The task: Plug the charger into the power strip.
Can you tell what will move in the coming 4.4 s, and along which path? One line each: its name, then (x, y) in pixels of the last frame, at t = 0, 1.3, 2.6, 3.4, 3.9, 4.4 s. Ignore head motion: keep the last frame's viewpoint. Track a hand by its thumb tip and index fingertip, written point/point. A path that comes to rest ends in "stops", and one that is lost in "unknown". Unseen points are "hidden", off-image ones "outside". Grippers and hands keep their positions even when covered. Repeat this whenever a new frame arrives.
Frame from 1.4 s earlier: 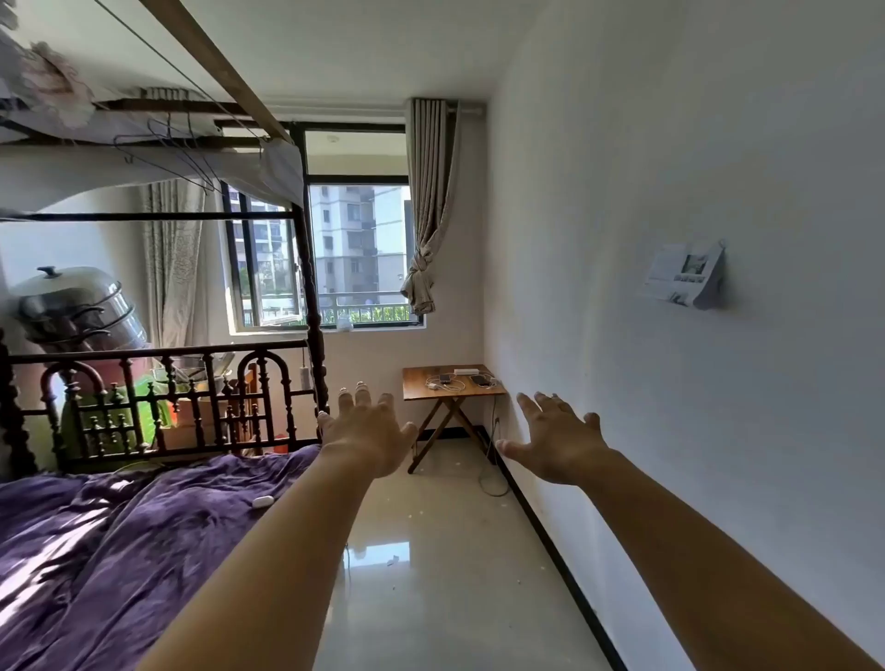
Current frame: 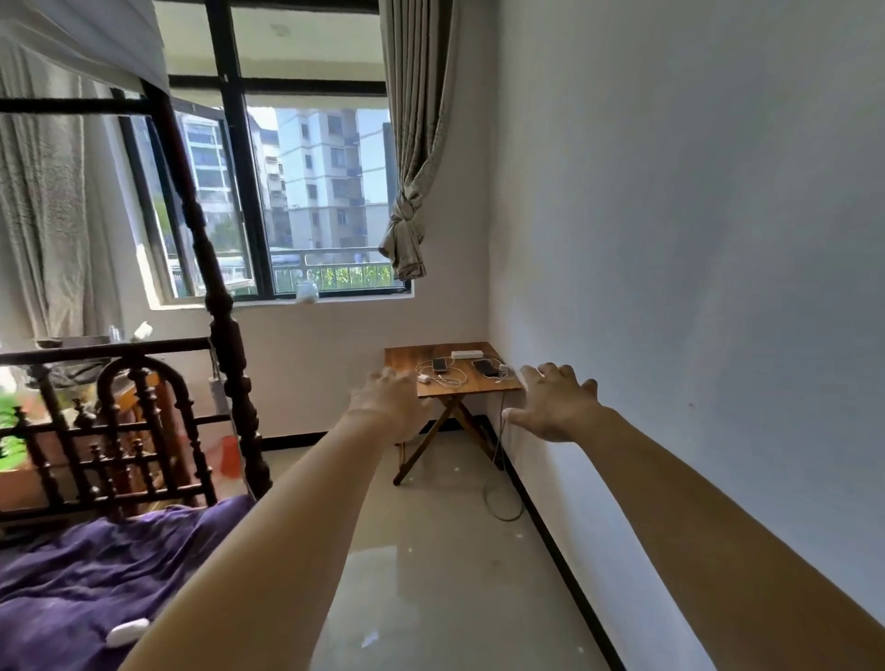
white charger plug: (503, 371) (503, 371) (503, 371) (494, 361) (478, 347) (475, 350)
left hand: (432, 398)/(411, 371) (460, 292)/(455, 287) (477, 337)/(475, 338) (475, 364)/(478, 362) (459, 353)/(458, 349) (458, 355)/(458, 350)
right hand: (503, 407)/(521, 363) (483, 296)/(492, 285) (490, 338)/(497, 340) (489, 357)/(495, 358) (473, 343)/(478, 345) (473, 345)/(476, 346)

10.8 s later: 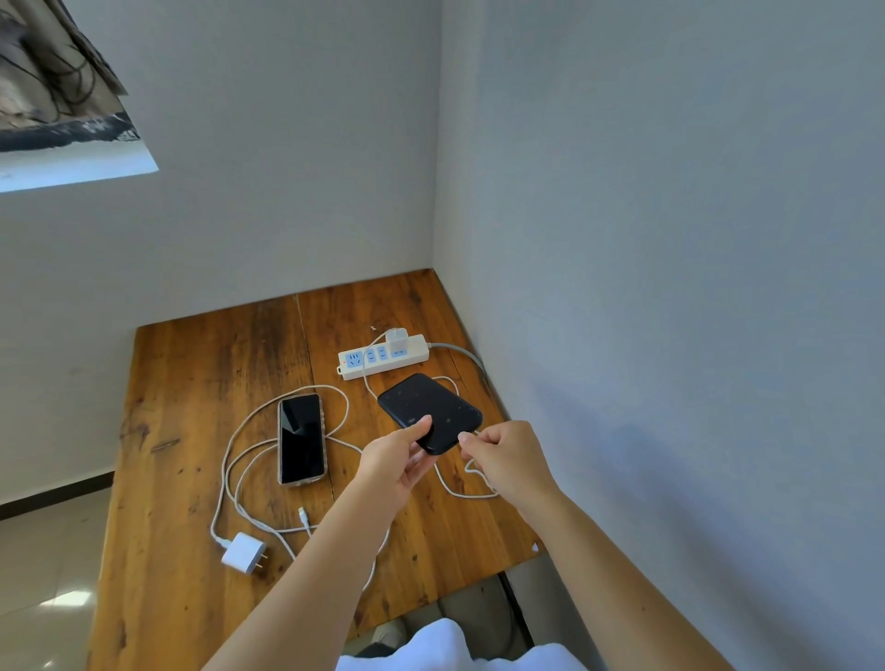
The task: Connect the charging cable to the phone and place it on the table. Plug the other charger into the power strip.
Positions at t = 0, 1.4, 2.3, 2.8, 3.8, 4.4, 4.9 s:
thin white charging cable: (460, 491) (452, 493) (451, 494) (453, 493) (485, 520) (485, 528) (396, 416)
phone in black case: (430, 412) (428, 400) (426, 404) (428, 405) (468, 451) (462, 466) (462, 466)
left hand: (434, 422)/(421, 426) (415, 417)/(413, 417) (415, 420)/(412, 419) (414, 424)/(411, 419) (460, 461)/(457, 462) (448, 473)/(454, 477) (234, 568)/(224, 558)
right hand: (461, 431)/(460, 456) (455, 454)/(451, 474) (455, 458)/(451, 478) (456, 460)/(453, 479) (498, 508)/(493, 518) (488, 504)/(484, 503) (331, 530)/(327, 525)

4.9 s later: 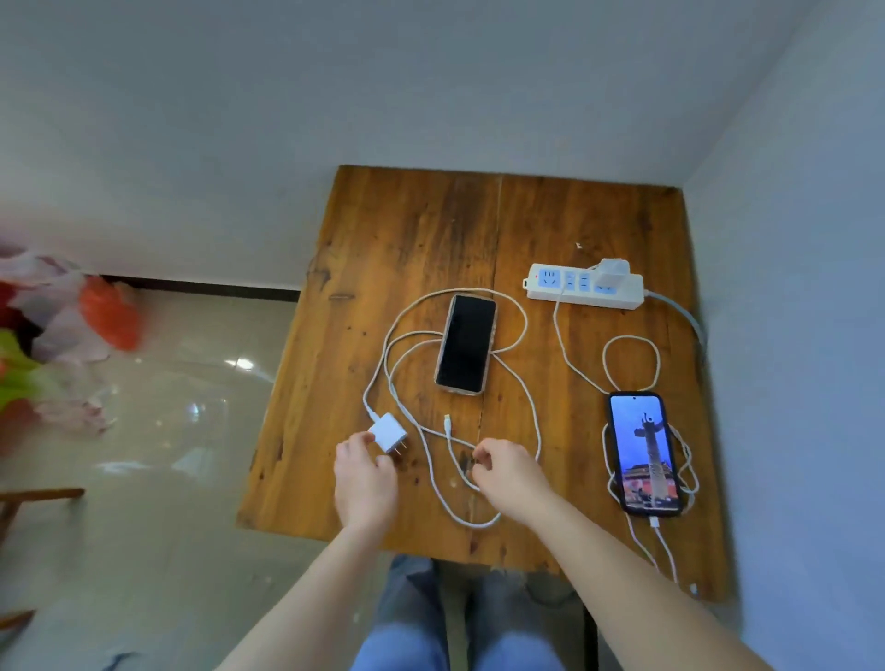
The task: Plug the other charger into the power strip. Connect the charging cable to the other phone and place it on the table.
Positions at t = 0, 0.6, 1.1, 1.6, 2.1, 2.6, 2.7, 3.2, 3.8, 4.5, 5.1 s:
larger white charger plug: (387, 432) (375, 409) (496, 270) (557, 250) (558, 266) (554, 267) stops
left hand: (376, 448)/(369, 432) (320, 451)/(333, 409) (452, 342)/(453, 308) (535, 309)/(538, 265) (529, 319)/(539, 272) (524, 320)/(536, 274) (523, 319)/(537, 274) (524, 318)/(537, 275) (523, 320)/(534, 274) (421, 373)/(420, 349) (463, 363)/(451, 368)
right hand: (475, 460)/(470, 451) (358, 415)/(387, 391) (484, 268)/(500, 256) (552, 234)/(566, 240) (554, 242)/(573, 248) (550, 245)/(569, 251) (548, 244)/(567, 252) (531, 255)/(555, 253) (535, 251)/(560, 249) (438, 427)/(454, 422) (474, 434)/(475, 434)

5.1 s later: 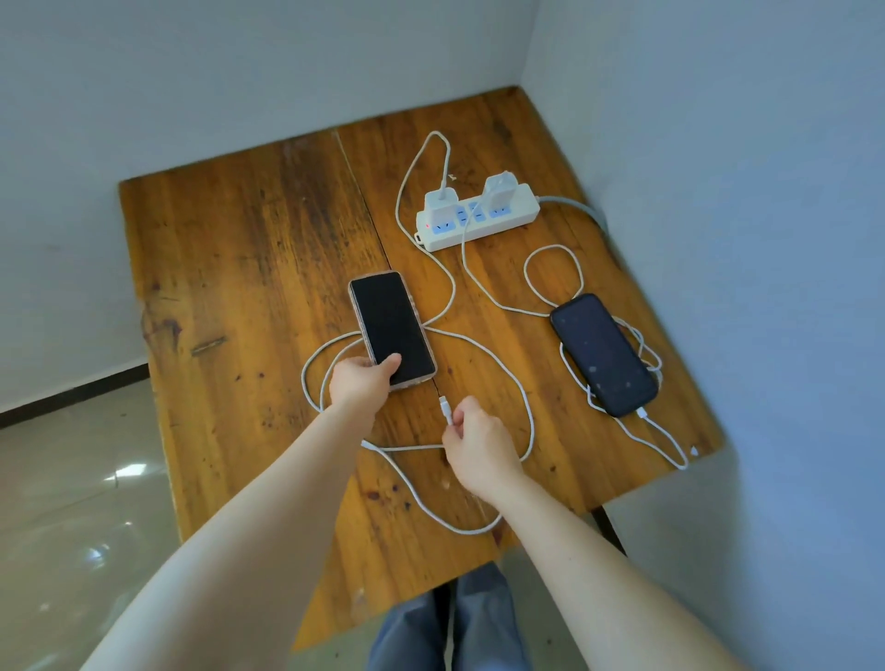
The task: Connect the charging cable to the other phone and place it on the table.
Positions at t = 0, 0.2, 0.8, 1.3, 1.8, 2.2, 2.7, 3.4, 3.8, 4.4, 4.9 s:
thick white charging cable: (445, 429) (452, 419) (451, 338) (439, 315) (438, 319) (441, 319) (466, 361) (465, 365) (465, 368) stops
phone in clear case: (391, 328) (392, 332) (388, 332) (389, 326) (388, 328) (388, 320) (408, 316) (410, 319) (415, 327) stops
left hand: (397, 352)/(385, 364) (388, 351)/(376, 354) (393, 370)/(381, 372) (404, 364)/(385, 368) (406, 371)/(395, 374) (403, 361)/(401, 371) (399, 377)/(401, 367) (404, 390)/(408, 373) (407, 397)/(413, 379) (410, 396)/(422, 385) (409, 397)/(421, 387)
right hand: (448, 422)/(449, 421) (456, 415)/(453, 407) (488, 421)/(480, 445) (478, 395)/(469, 403) (462, 400)/(463, 427) (460, 394)/(459, 423) (472, 424)/(460, 436) (476, 435)/(470, 449) (479, 439)/(473, 448) stops

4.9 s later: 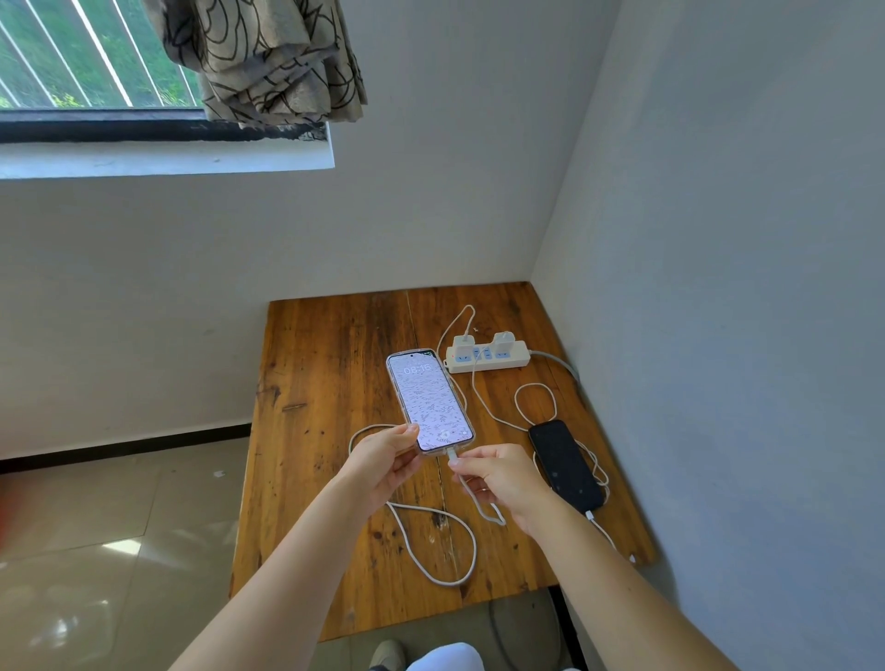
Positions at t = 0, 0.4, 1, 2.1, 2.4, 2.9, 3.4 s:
thick white charging cable: (465, 480) (463, 480) (460, 479) (448, 480) (426, 479) (392, 457) (386, 459)
phone in clear case: (430, 401) (427, 400) (424, 400) (415, 407) (400, 422) (376, 403) (372, 398)
left hand: (421, 430)/(428, 430) (419, 429)/(425, 428) (416, 427)/(422, 427) (407, 435)/(412, 433) (391, 444)/(397, 444) (367, 421)/(370, 426) (362, 415)/(355, 420)
right hand: (450, 457)/(447, 463) (449, 459)/(447, 463) (447, 462)/(446, 466) (438, 466)/(437, 473) (419, 475)/(419, 477) (383, 452)/(386, 449) (380, 447)/(381, 445)

